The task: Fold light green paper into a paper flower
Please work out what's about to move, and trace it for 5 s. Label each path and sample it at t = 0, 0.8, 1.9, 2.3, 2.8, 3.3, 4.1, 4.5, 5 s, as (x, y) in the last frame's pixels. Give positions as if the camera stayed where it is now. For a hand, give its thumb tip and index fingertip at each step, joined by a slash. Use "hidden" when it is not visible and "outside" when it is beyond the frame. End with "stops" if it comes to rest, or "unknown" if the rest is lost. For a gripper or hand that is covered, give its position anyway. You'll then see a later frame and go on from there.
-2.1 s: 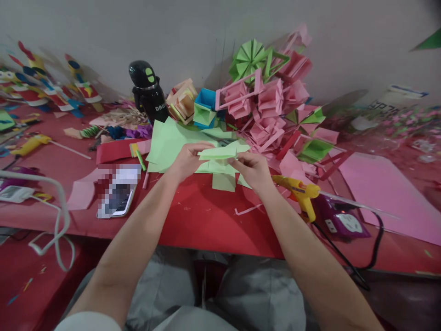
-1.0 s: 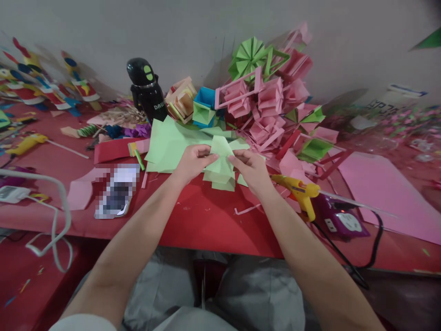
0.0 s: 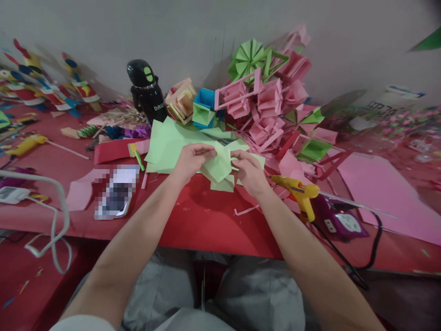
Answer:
light green folded paper piece: (218, 162) (220, 169) (221, 169) (221, 169) (222, 169) (222, 169) (222, 168) (219, 172) (222, 173)
left hand: (218, 153)/(215, 151) (224, 157)/(224, 160) (222, 165)/(225, 159) (218, 165)/(223, 158) (221, 166)/(223, 164) (223, 165)/(223, 165) (220, 165)/(221, 164) (221, 161)/(221, 157) (221, 162)/(222, 160)
right hand: (231, 160)/(227, 159) (221, 166)/(228, 165) (222, 167)/(228, 163) (221, 170)/(227, 165) (220, 170)/(227, 165) (220, 169)/(224, 165) (227, 159)/(227, 161) (220, 168)/(221, 166) (224, 166)/(222, 168)

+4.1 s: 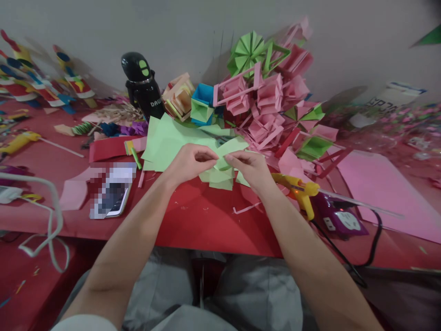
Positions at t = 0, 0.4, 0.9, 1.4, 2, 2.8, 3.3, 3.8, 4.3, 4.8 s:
left hand: (219, 163)/(219, 162) (219, 158)/(219, 154) (220, 160)/(221, 157) (222, 162)/(222, 159) (225, 165)/(222, 161) (215, 167)/(215, 165) (228, 167)/(213, 166) (227, 160)/(210, 166) (222, 158)/(207, 162) (220, 157)/(202, 160)
right hand: (226, 157)/(225, 159) (219, 166)/(220, 164) (222, 164)/(221, 166) (222, 164)/(223, 164) (221, 165)/(228, 153) (226, 157)/(227, 159) (227, 157)/(226, 158) (221, 160)/(233, 169) (226, 160)/(231, 166) (240, 145)/(234, 160)

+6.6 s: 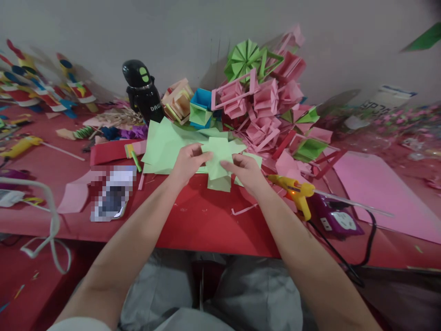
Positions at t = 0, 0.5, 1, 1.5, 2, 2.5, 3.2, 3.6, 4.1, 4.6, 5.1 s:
left hand: (217, 153)/(211, 153) (216, 165)/(216, 159) (205, 163)/(216, 156) (219, 168)/(220, 153) (216, 163)/(210, 155) (215, 163)/(216, 155) (219, 161)/(219, 155) (221, 158)/(218, 157) (216, 152)/(213, 152) (215, 154)/(215, 157) (215, 157)/(215, 159)
right hand: (221, 162)/(225, 166) (227, 162)/(229, 157) (227, 158)/(226, 152) (231, 155)/(240, 155) (228, 156)/(233, 161) (222, 163)/(215, 152) (224, 163)/(213, 155) (225, 163)/(214, 155) (226, 164)/(213, 157) (223, 170)/(210, 167) (220, 169)/(213, 169)

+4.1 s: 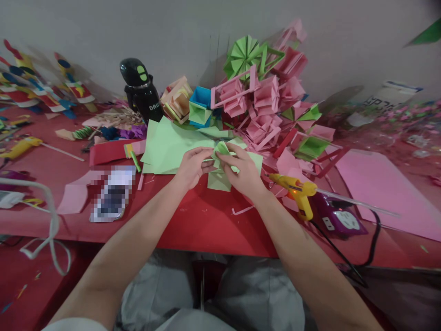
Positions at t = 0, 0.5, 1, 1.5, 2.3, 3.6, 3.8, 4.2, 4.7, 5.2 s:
left hand: (215, 151)/(213, 152) (215, 153)/(214, 157) (215, 156)/(215, 158) (215, 163)/(214, 160) (219, 161)/(223, 156) (209, 153)/(208, 146) (216, 160)/(215, 153) (224, 166)/(219, 158) (219, 165)/(214, 158) (222, 169)/(217, 160)
right hand: (226, 163)/(213, 156) (223, 170)/(210, 166) (219, 168)/(212, 169) (218, 171)/(218, 154) (232, 161)/(229, 152) (221, 161)/(228, 143) (221, 159)/(226, 149) (226, 152)/(228, 153) (220, 174)/(221, 152) (219, 166)/(224, 162)

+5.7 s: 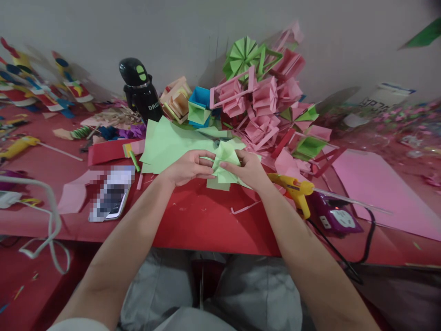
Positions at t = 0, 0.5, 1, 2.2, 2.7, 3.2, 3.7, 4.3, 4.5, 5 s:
left hand: (218, 172)/(217, 160) (217, 173)/(217, 160) (219, 159)/(217, 158) (219, 166)/(219, 162) (218, 167)/(218, 163) (220, 170)/(218, 164) (221, 169)/(218, 163) (223, 166)/(219, 162) (222, 167)/(219, 161) (214, 161)/(215, 157)
right hand: (219, 164)/(226, 164) (218, 165)/(223, 162) (221, 158)/(225, 158) (224, 156)/(229, 161) (219, 165)/(223, 160) (219, 164)/(224, 163) (219, 163)/(226, 166) (219, 161)/(229, 166) (223, 156)/(226, 162) (223, 156)/(230, 167)

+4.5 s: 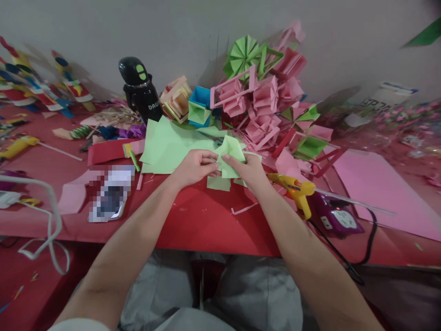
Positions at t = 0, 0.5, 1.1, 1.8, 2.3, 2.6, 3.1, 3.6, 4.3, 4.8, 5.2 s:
light green folded paper piece: (229, 156) (224, 156) (220, 154) (220, 152) (219, 153) (220, 155) (216, 157) (221, 157) (222, 157) (221, 158) (218, 151)
left hand: (223, 167)/(219, 161) (215, 161)/(215, 157) (210, 158)/(211, 154) (207, 156)/(209, 154) (209, 157)/(211, 157) (211, 155)/(211, 163) (212, 162)/(212, 153) (218, 163)/(215, 153) (217, 162)/(218, 154) (217, 159)/(217, 154) (210, 152)/(209, 147)
right hand: (223, 156)/(227, 162) (223, 156)/(231, 167) (223, 158)/(231, 169) (225, 155)/(224, 157) (225, 154)/(230, 168) (221, 159)/(226, 162) (220, 161)/(221, 160) (221, 159)/(226, 160) (224, 159)/(226, 161) (223, 159)/(219, 157) (221, 158)/(218, 156)

